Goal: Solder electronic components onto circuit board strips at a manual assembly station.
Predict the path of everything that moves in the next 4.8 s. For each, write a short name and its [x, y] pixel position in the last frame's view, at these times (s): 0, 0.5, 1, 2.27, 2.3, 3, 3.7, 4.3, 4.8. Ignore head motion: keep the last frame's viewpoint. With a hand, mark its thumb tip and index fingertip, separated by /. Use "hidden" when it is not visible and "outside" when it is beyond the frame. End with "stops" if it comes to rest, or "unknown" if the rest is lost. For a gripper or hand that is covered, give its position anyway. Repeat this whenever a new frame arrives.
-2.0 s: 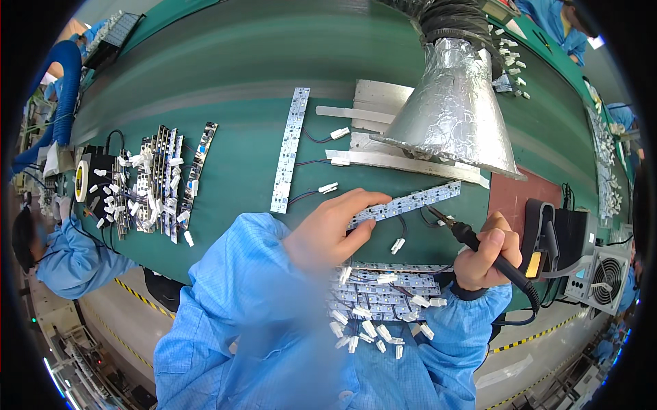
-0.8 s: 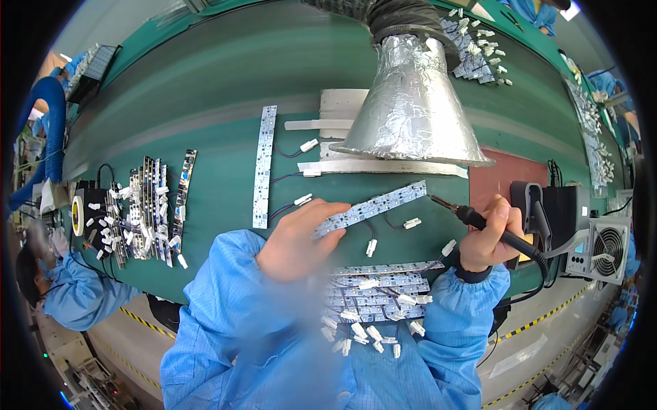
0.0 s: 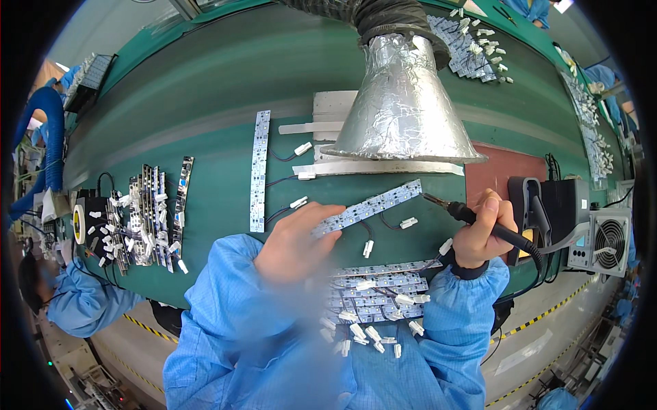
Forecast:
black soldering iron: [492, 216] [512, 211] [506, 208] [516, 226] [513, 232] [425, 269] [423, 268] [468, 243] [462, 240]
LED circuit strip with wires: [366, 208] [356, 213] [240, 162] [240, 171] stops
LED circuit strip with wires: [376, 270] [376, 270] [376, 270] [388, 211] [388, 212] [385, 208] stops
left hand: [336, 235]/[338, 210] [330, 237]/[329, 211] [234, 205]/[222, 186] [359, 238]/[367, 219] [358, 236]/[366, 217] [352, 230]/[362, 207] stops

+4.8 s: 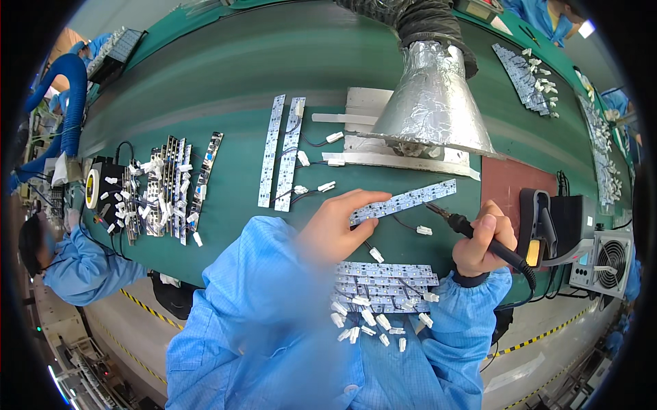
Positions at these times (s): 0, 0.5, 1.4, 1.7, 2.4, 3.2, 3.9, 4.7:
black soldering iron: [476, 236] [475, 235] [505, 218] [504, 219] [521, 221] [522, 222] [523, 215] [522, 215]
LED circuit strip with wires: [404, 202] [404, 201] [405, 200] [405, 200] [408, 205] [237, 136] [254, 138] [270, 148]
right hand: [488, 215]/[480, 229] [487, 215]/[481, 230] [520, 195]/[506, 218] [517, 196]/[503, 217] [539, 205]/[521, 218] [532, 203]/[517, 212] [541, 202]/[526, 213] [540, 201]/[526, 215]

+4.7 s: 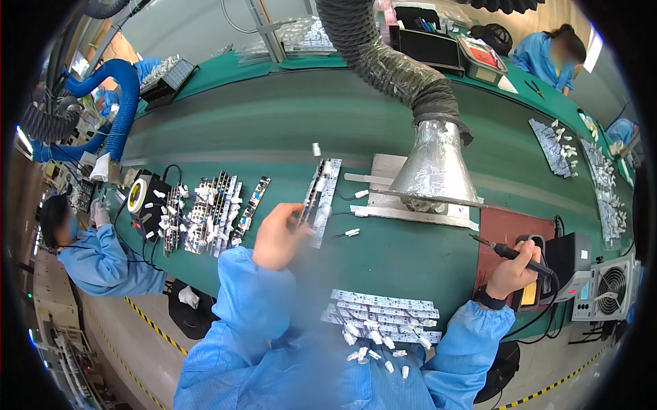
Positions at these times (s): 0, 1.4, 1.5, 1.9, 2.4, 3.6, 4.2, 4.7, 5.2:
black soldering iron: [515, 256] [509, 255] [509, 255] [511, 259] [476, 279] [427, 284] [469, 276] [464, 269] [463, 269]
LED circuit strip with wires: [382, 300] [382, 300] [391, 299] [387, 290] [408, 243] hidden [408, 244] stops
left hand: [305, 225]/[302, 209] [352, 301]/[359, 282] [359, 309]/[367, 289] [360, 299]/[365, 286] [385, 258]/[393, 240] unknown
right hand: [531, 242]/[518, 256] [524, 240]/[510, 253] [524, 240]/[510, 253] [526, 244]/[512, 257] [493, 265]/[482, 276] [431, 271]/[435, 277] [483, 265]/[476, 276] [472, 254]/[470, 266] [471, 251]/[468, 264]

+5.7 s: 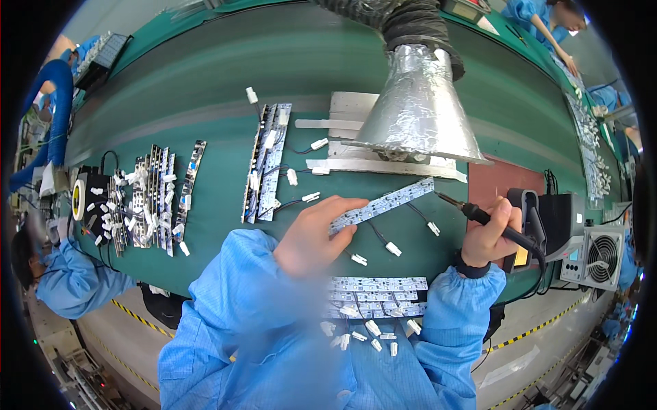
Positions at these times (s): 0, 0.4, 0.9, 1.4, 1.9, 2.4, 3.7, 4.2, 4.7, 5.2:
black soldering iron: [489, 220] [485, 217] [485, 218] [513, 218] [506, 218] [506, 215] [433, 265] [416, 265] [414, 263] [463, 245]
LED circuit strip with wires: [384, 204] [383, 204] [384, 204] [376, 219] [237, 150] [249, 158] stops
left hand: [351, 229]/[364, 204] [351, 228]/[362, 202] [352, 229]/[362, 204] [342, 252]/[352, 221] [223, 190]/[219, 169] [253, 238]/[249, 218] [350, 228]/[363, 202] [350, 229]/[364, 204] unknown
right hand: [508, 201]/[493, 220] [502, 198]/[488, 216] [502, 199]/[487, 216] [535, 208]/[518, 217] [529, 206]/[512, 218] [527, 203]/[512, 213] [449, 255]/[445, 258] [422, 251]/[425, 254] [418, 250]/[423, 254] [483, 232]/[471, 244]

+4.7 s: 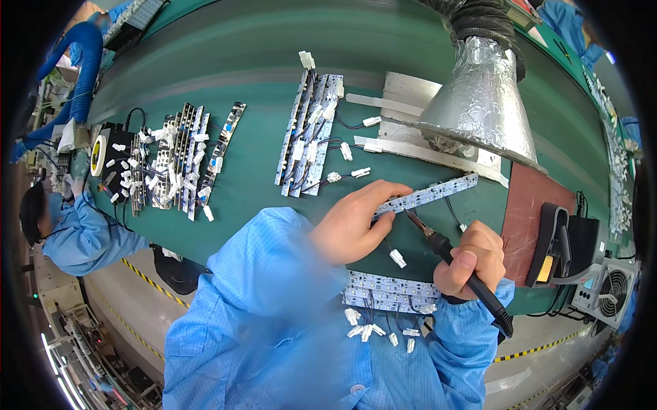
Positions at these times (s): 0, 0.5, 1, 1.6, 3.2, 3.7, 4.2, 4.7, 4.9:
black soldering iron: [455, 261] [500, 251] [491, 242] [499, 244] [524, 228] [538, 231] [534, 226] [537, 228] [540, 230]
LED circuit strip with wires: [393, 284] [393, 284] [393, 284] [393, 284] hidden [314, 192] [286, 128] stops
LED circuit strip with wires: [388, 295] [388, 295] [388, 295] [388, 295] [388, 295] [388, 295] [388, 295] [388, 295] [402, 292]
right hand: [462, 248]/[463, 253] [522, 241]/[508, 251] [509, 226]/[499, 238] [520, 229]/[507, 241] [546, 215]/[527, 229] [562, 223]/[544, 233] [555, 217]/[540, 226] stops

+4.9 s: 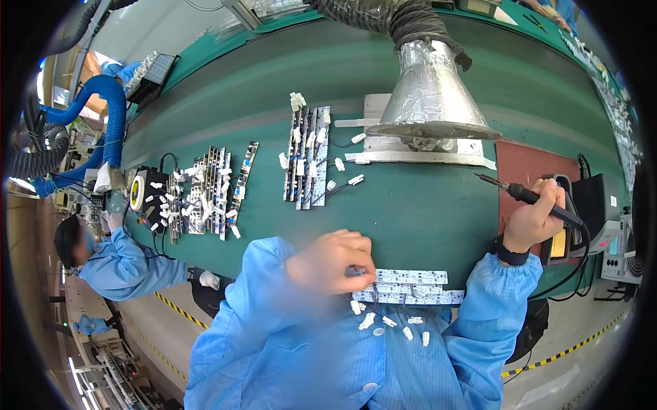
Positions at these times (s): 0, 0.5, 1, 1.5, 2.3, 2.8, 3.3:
black soldering iron: [534, 199] [544, 200] [508, 220] [443, 241] [438, 240] [488, 218] [483, 219]
LED circuit strip with wires: [396, 276] [400, 267] [412, 191] stops
left hand: [369, 281]/[374, 266] [368, 277]/[373, 262] [386, 214]/[394, 190] stops
right hand: [551, 182]/[537, 194] [564, 188]/[550, 198] [534, 209]/[519, 225] [448, 226]/[453, 232] [441, 224]/[446, 229] [503, 198]/[497, 215] [493, 197]/[488, 215]

